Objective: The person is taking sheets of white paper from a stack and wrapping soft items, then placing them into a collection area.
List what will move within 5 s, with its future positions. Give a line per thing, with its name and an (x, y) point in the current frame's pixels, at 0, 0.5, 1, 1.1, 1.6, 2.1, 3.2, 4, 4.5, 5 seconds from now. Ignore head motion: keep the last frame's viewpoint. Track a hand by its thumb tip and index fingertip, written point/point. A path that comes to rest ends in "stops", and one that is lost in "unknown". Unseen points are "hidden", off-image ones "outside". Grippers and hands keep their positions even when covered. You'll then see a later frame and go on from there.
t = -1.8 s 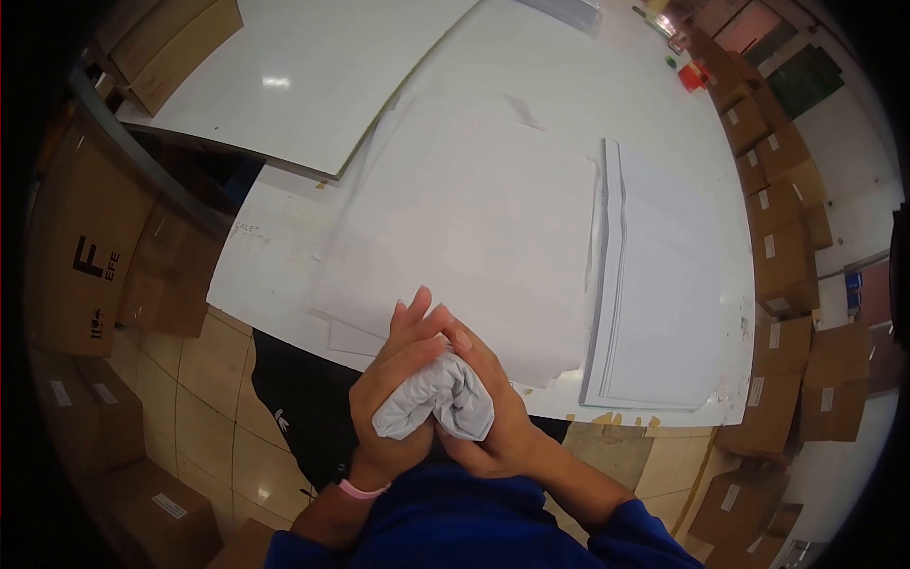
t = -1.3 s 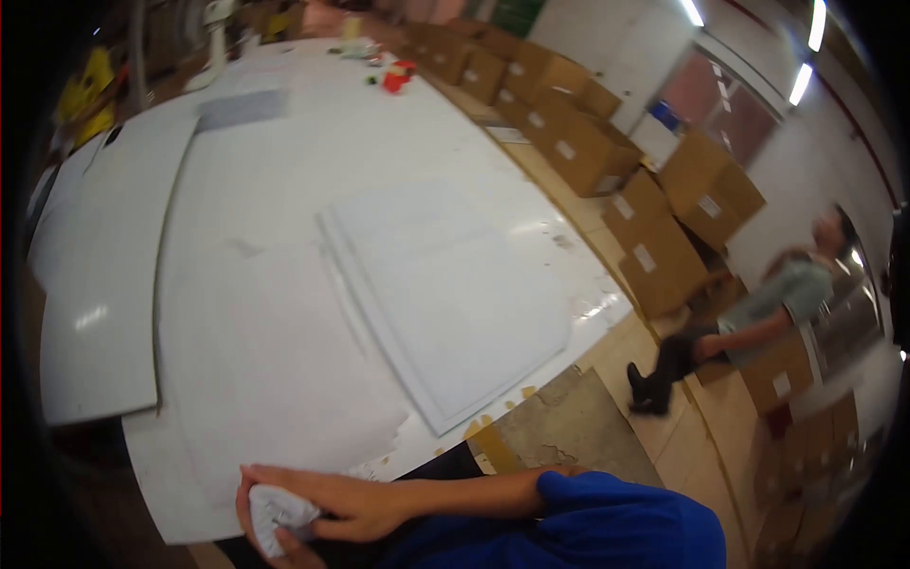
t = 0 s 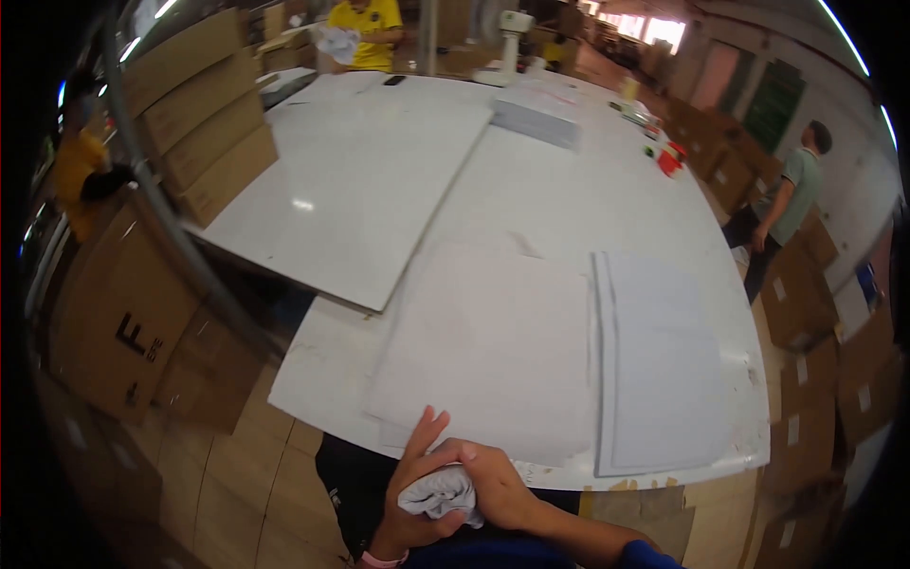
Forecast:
white paper bundle: (438, 494) (468, 509) (224, 428) (81, 351) hidden hidden hidden hidden hidden hidden
bunch of white paper sheets: hidden hidden hidden hidden hidden (669, 353) (654, 356) (526, 381) (561, 363) (524, 374)
left hand: (473, 513)/(456, 448) (509, 550)/(469, 462) (255, 452)/(191, 407) (71, 385)/(65, 354) (197, 354)/(202, 346) (437, 406)/(450, 402) (535, 405)/(540, 385) (432, 388)/(444, 384) (460, 403)/(480, 396) (447, 400)/(442, 384)
right hand: (460, 448)/(431, 466) (492, 488)/(470, 466) (437, 451)/(431, 422) (457, 457)/(448, 428) (594, 407)/(591, 384) (637, 383)/(644, 359) (610, 379)/(608, 365) (633, 396)/(636, 379) (510, 444)/(498, 425) (635, 399)/(644, 374)

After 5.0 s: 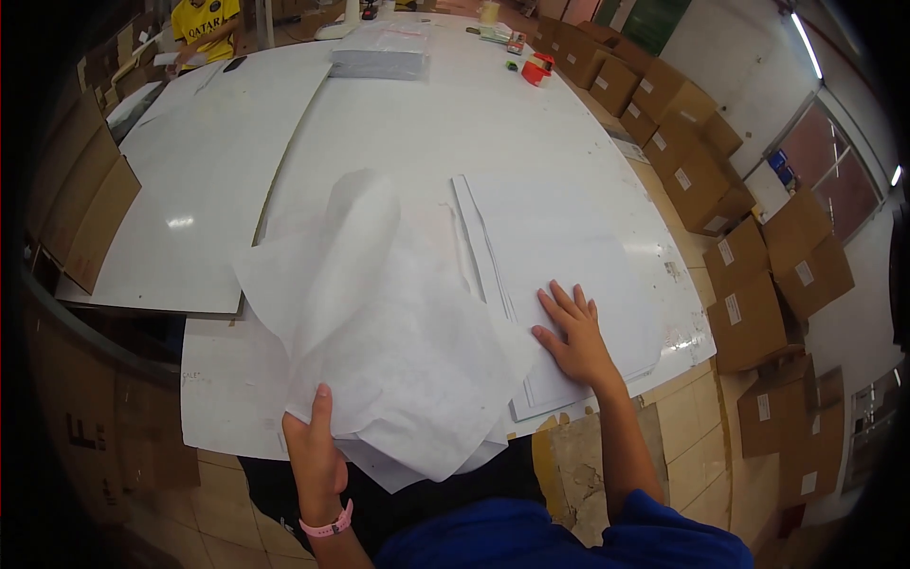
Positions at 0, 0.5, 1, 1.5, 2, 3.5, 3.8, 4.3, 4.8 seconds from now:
bunch of white paper sheets: (391, 334) (396, 339) (321, 350) (308, 306) (347, 294) (364, 305) (357, 307) (355, 303) (364, 307)
left hand: (323, 385)/(320, 367) (340, 389)/(337, 363) (289, 370)/(298, 341) (303, 380)/(311, 352) (322, 340)/(343, 330) (323, 403)/(315, 389) (330, 407)/(322, 397) (351, 396)/(327, 354) (355, 376)/(350, 348)
right hand: (539, 324)/(542, 295) (473, 351)/(450, 329) (400, 454)/(363, 355) (380, 376)/(356, 339) (376, 419)/(354, 336) (390, 378)/(370, 346) (386, 384)/(369, 342) (387, 384)/(362, 343) (388, 386)/(361, 340)

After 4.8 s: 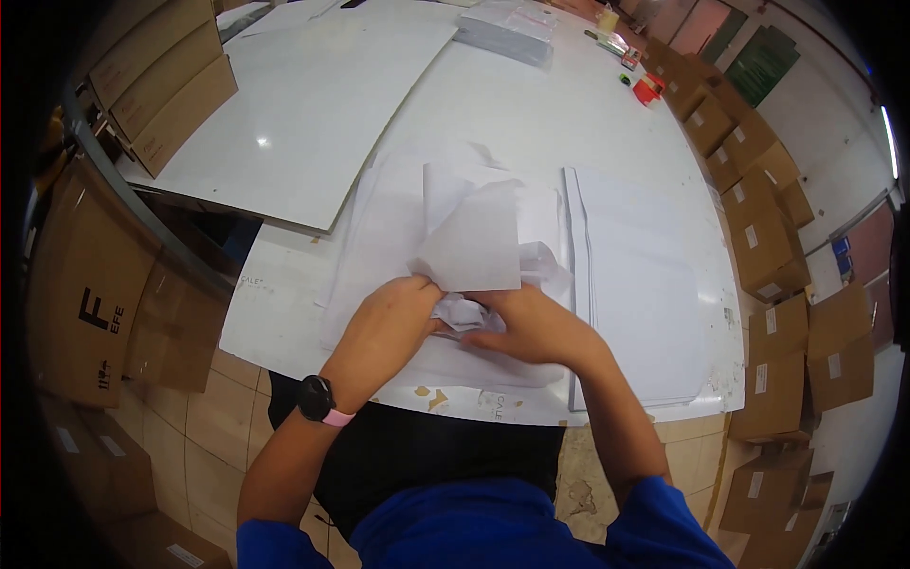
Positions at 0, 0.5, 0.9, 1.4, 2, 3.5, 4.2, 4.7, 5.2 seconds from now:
bunch of white paper sheets: (476, 256) (464, 255) (467, 244) (466, 268) (469, 269) (485, 254) (471, 231) (478, 205) (407, 230)
left hand: (439, 322)/(444, 293) (431, 319)/(436, 291) (449, 312)/(446, 266) (438, 341)/(428, 319) (463, 316)/(470, 293) (462, 247)/(460, 234) (465, 216)/(464, 203) (456, 175)/(465, 168) (428, 254)/(415, 219)
right hand: (471, 340)/(459, 287) (464, 334)/(463, 285) (467, 313)/(468, 282) (465, 342)/(467, 283) (476, 317)/(484, 293) (515, 241)/(512, 250) (483, 220)/(490, 220) (468, 221)/(478, 198) (422, 276)/(446, 221)

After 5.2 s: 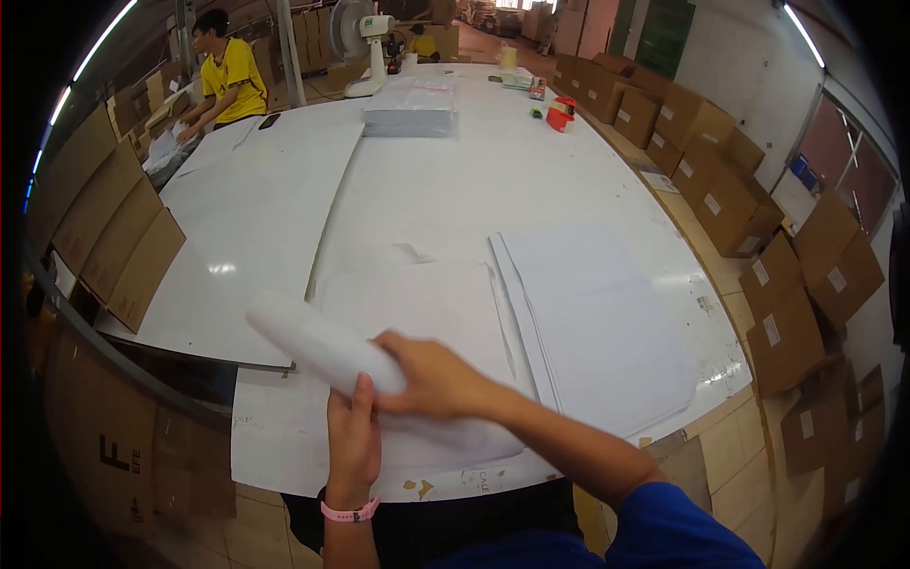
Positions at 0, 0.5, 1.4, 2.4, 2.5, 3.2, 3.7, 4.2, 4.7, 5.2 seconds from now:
bunch of white paper sheets: (348, 358) (342, 428) (359, 431) (415, 425) (417, 425) (422, 488) (413, 494) (374, 455) (389, 466) (401, 502)
left hand: (367, 377)/(355, 345) (326, 407)/(332, 375) (395, 449)/(378, 413) (453, 489)/(416, 417) (454, 486)/(417, 418) (417, 492)/(388, 437) (370, 465)/(392, 423) (379, 461)/(349, 415) (409, 495)/(350, 442) (420, 537)/(367, 447)
right hand: (372, 395)/(382, 338) (417, 433)/(414, 402) (388, 520)/(377, 507) (420, 432)/(444, 385) (420, 431)/(446, 384) (410, 458)/(379, 433) (414, 493)/(379, 459) (393, 494)/(397, 398) (413, 490)/(411, 422) (431, 524)/(394, 471)

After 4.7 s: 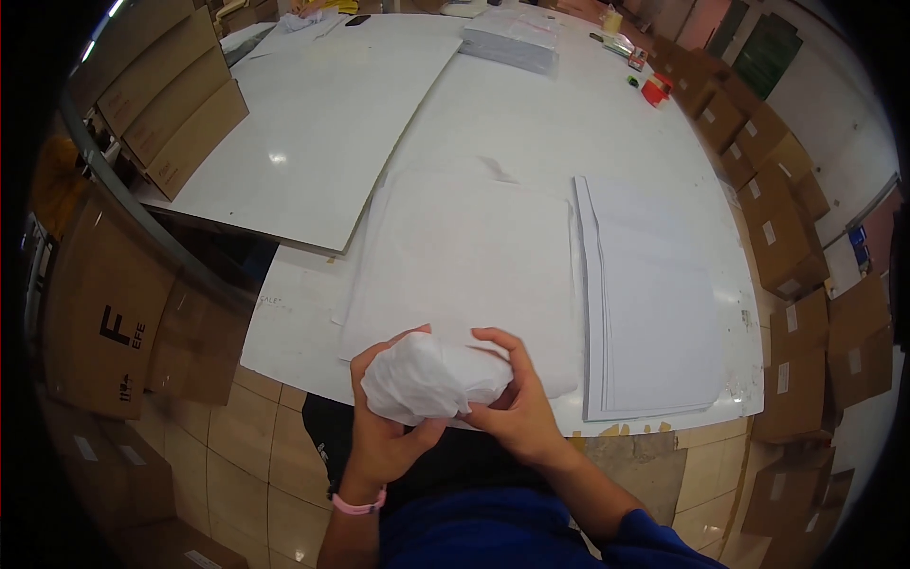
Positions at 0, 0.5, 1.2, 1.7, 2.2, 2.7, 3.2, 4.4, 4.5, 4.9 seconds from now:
bunch of white paper sheets: (431, 378) (432, 422) (431, 413) (454, 429) (490, 442) (437, 449) (485, 430) (61, 362) hidden hidden
left hand: (444, 416)/(394, 343) (440, 466)/(413, 352) (427, 426)/(416, 377) (474, 453)/(439, 391) (527, 502)/(456, 434) (483, 493)/(403, 392) (508, 491)/(459, 406) unknown
right hand: (450, 411)/(464, 336) (456, 453)/(435, 385) (446, 432)/(433, 376) (449, 433)/(454, 390) (516, 383)/(489, 357) (511, 372)/(444, 389) (534, 356)/(489, 376) (491, 334)/(479, 317) (502, 327)/(490, 311) (593, 329)/(597, 309)

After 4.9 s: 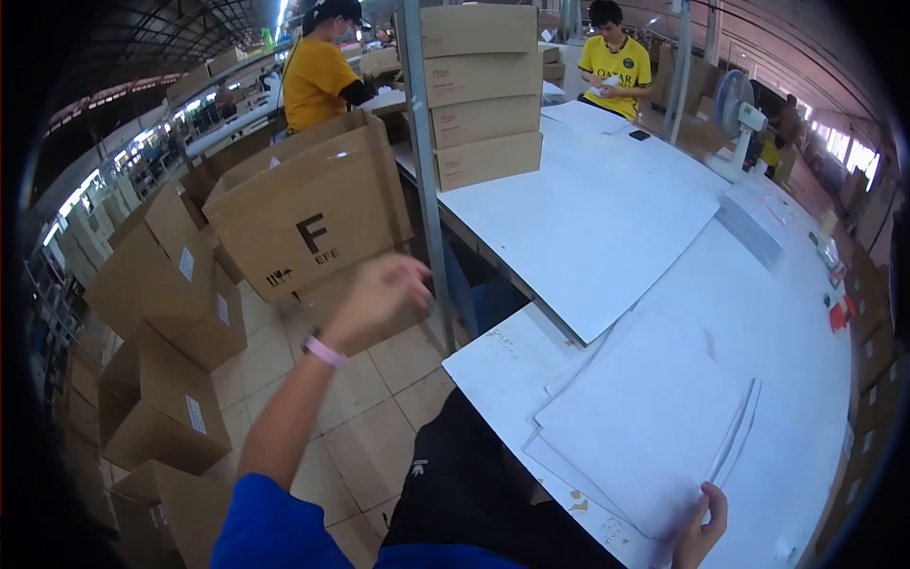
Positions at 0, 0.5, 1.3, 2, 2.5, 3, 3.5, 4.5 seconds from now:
bunch of white paper sheets: hidden (752, 487) (636, 466) (622, 454) (608, 442) (586, 449) (598, 427) (621, 429)
left hand: (417, 275)/(426, 276) (606, 462)/(621, 449) (597, 426)/(600, 404) (569, 423)/(569, 401) (571, 436)/(568, 411) (540, 423)/(534, 393) (558, 445)/(561, 421) (600, 402)/(614, 389)
right hand: (699, 499)/(710, 486) (712, 507)/(727, 488) (716, 506)/(729, 485) (687, 496)/(692, 474) (694, 503)/(703, 484) (725, 509)/(732, 496) (557, 521)/(565, 485) (622, 496)/(654, 461)

